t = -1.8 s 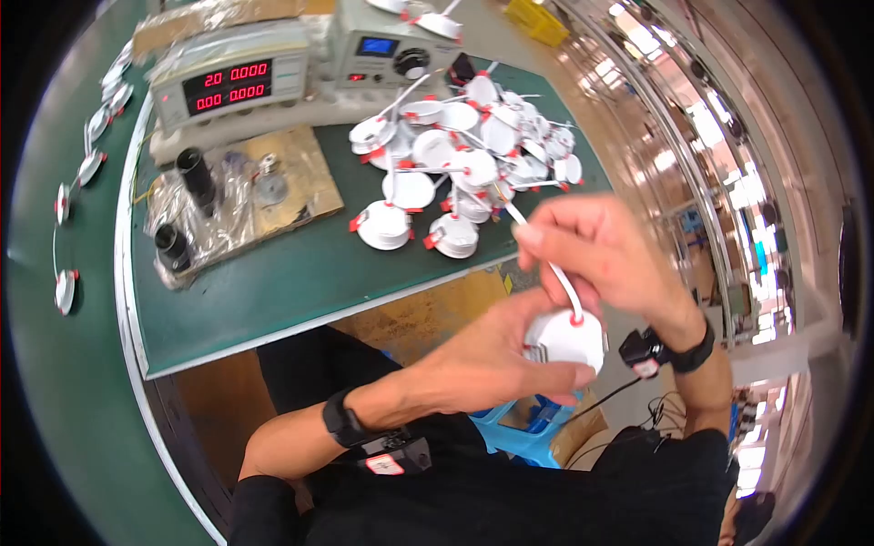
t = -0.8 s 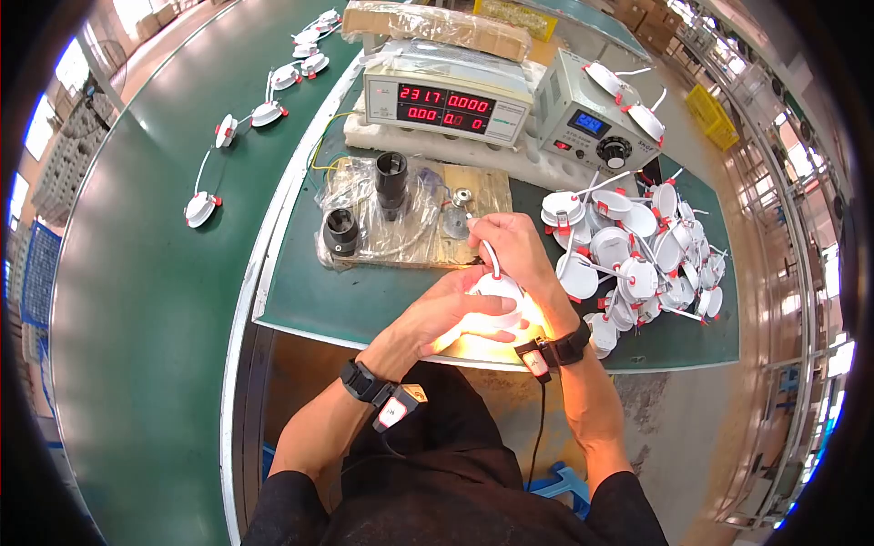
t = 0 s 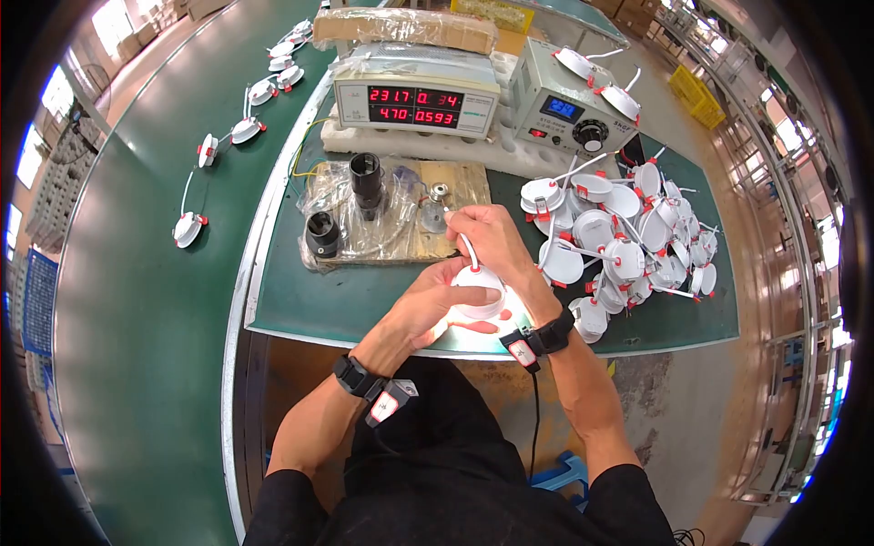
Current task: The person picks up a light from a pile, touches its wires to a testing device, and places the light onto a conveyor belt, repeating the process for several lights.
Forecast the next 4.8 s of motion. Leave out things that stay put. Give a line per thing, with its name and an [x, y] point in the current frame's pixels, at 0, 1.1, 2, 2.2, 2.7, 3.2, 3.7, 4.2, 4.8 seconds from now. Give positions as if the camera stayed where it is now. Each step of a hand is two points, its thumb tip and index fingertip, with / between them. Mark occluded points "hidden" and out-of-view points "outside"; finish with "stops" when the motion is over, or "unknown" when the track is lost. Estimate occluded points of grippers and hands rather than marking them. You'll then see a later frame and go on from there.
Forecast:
white round downlight with red clips: [477, 292] [475, 291] outside stops
white round downlight with red clips: [187, 229] [187, 229] [187, 229] [187, 229] [268, 319] [458, 411] [490, 426] [504, 428] [467, 379]
left hand: [495, 292]/[499, 273] [491, 286]/[499, 273] [174, 448]/[155, 444] [176, 324]/[150, 312] [268, 349]/[225, 296] [453, 431]/[431, 394] [422, 337]/[432, 356] [473, 358]/[482, 383] [452, 355]/[468, 327]
right hand: [451, 216]/[455, 243] [453, 220]/[456, 243] [468, 280]/[464, 295] [454, 306]/[451, 325] [354, 318]/[351, 302] [456, 365]/[442, 369] [467, 409]/[457, 395] [499, 409]/[488, 401] [467, 311]/[447, 323]

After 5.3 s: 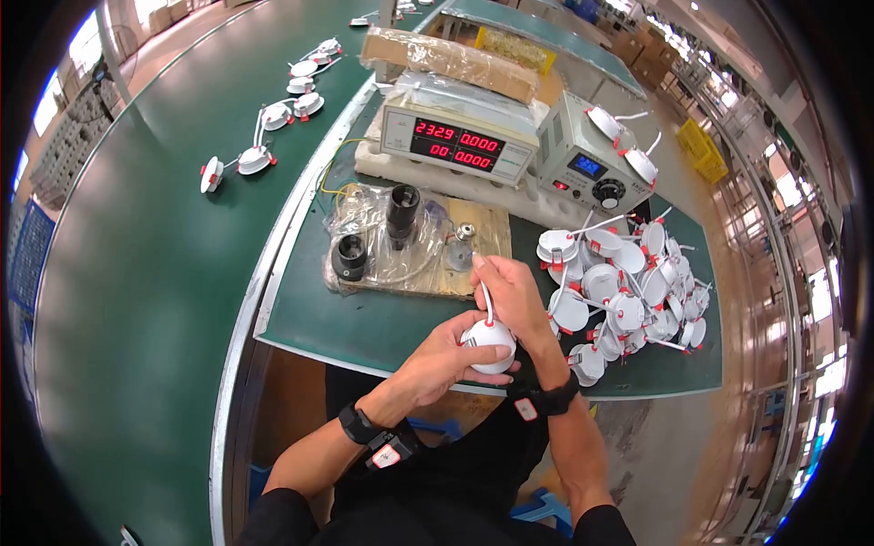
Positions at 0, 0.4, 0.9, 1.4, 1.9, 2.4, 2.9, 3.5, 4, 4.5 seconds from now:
left hand: [506, 349]/[508, 325] [501, 339]/[503, 318] [506, 337]/[507, 314] [503, 321]/[507, 311] [508, 336]/[509, 315] stops

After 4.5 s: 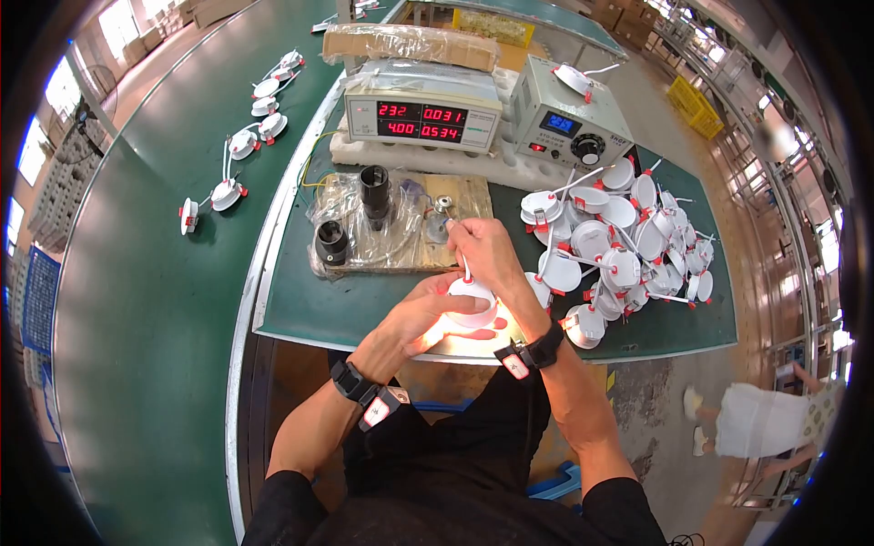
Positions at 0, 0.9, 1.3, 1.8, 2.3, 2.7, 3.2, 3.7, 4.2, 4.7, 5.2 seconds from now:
white round downlight with red clips: [470, 304] [322, 349] [170, 437] [166, 453] [162, 470] stops
white round downlight with red clips: [188, 216] [188, 216] [188, 216] [188, 216] [188, 216] [172, 235] [394, 388] [481, 403] [492, 412] [490, 397] [496, 396]
white round downlight with red clips: [616, 175] [616, 175] [632, 174] [628, 119] [613, 110] stops
left hand: [485, 306]/[494, 285] [283, 327]/[300, 312] [156, 426]/[155, 428] [170, 310]/[157, 284] [204, 246]/[174, 225] [179, 238]/[164, 218] [370, 401]/[375, 360] [404, 308]/[415, 288] [419, 293]/[437, 314] [439, 319]/[454, 294] [451, 314]/[455, 279]
right hand: [453, 224]/[455, 252] [639, 271]/[629, 271] [621, 178]/[635, 178] [629, 123]/[638, 112] [653, 161]/[646, 143] [552, 345]/[543, 314] [348, 325]/[333, 307] [467, 353]/[447, 328] [453, 353]/[444, 339] [454, 334]/[451, 329] [461, 328]/[457, 324]

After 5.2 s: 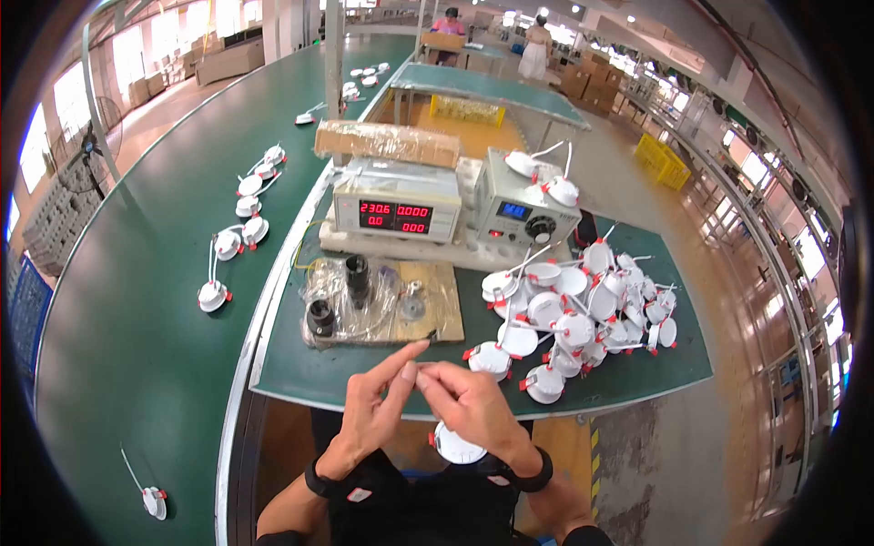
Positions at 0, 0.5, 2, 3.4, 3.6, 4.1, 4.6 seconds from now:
white round downlight with red clips: [460, 440] [448, 389] [443, 365] stops
left hand: [416, 370]/[420, 345] [448, 393]/[453, 365] [448, 362]/[454, 344] [450, 360]/[458, 351] stops
right hand: [424, 382]/[422, 379] [427, 315]/[425, 334] [421, 307]/[425, 323] stops

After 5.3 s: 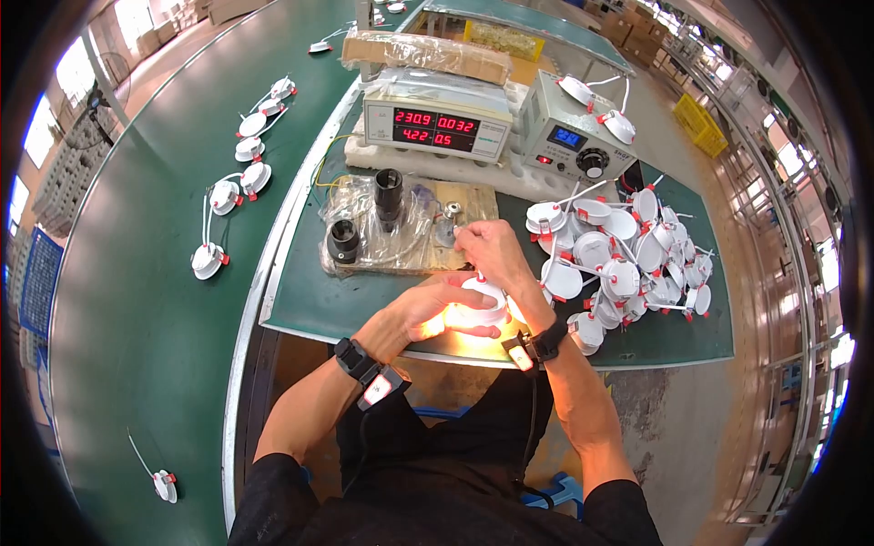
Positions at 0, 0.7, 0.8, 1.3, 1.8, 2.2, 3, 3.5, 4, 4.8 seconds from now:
white round downlight with red clips: [482, 303] [486, 311] [486, 311] [184, 457] [153, 483] stops
white round downlight with red clips: [208, 261] [208, 261] [208, 261] [208, 261] [208, 261] [222, 305] [480, 385] [494, 395] [504, 397] [488, 326]
left hand: [488, 299]/[503, 288] [488, 282]/[503, 293] [490, 285]/[505, 294] [173, 449]/[173, 447] [194, 329]/[169, 315] [224, 319]/[185, 290] [430, 354]/[421, 333] [425, 301]/[437, 324] [438, 328]/[463, 317] [485, 323]/[497, 301]
right hand: [458, 230]/[462, 249] [461, 233]/[466, 253] [462, 234]/[466, 252] [476, 298]/[470, 314] [439, 331]/[433, 341] [391, 344]/[388, 345] [459, 337]/[444, 330] [459, 347]/[446, 347] [469, 345]/[459, 360] [460, 235]/[453, 254]

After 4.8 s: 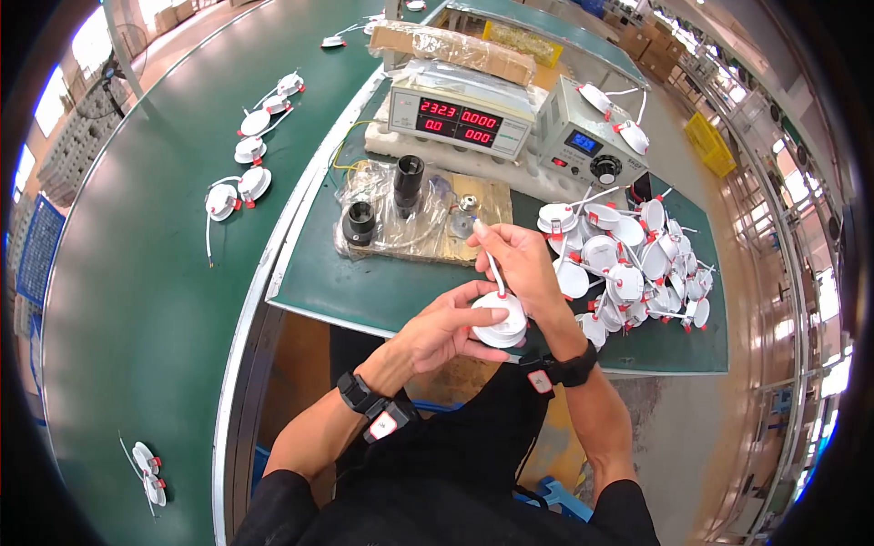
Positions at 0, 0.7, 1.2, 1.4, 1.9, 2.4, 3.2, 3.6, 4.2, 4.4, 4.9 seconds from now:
white round downlight with red clips: [498, 319] [497, 298] [502, 287] [500, 287] [497, 291] [496, 292] [495, 290] [496, 291] [499, 293] [498, 296] [191, 412]
left hand: [501, 314]/[511, 294] [502, 293]/[515, 275] [512, 280]/[515, 266] [510, 281]/[516, 265] [507, 287]/[516, 269] [512, 284]/[517, 269] [503, 289]/[517, 273] [507, 287]/[517, 273] [509, 272]/[521, 277] [503, 264]/[523, 278] [168, 406]/[169, 403]
right hand: [481, 226]/[472, 245] [474, 223]/[476, 246] [477, 221]/[481, 242] [476, 221]/[479, 242] [479, 224]/[481, 245] [477, 222]/[480, 244] [480, 227]/[481, 247] [479, 226]/[481, 247] [480, 227]/[482, 247] [480, 226]/[481, 247] [493, 284]/[483, 302]

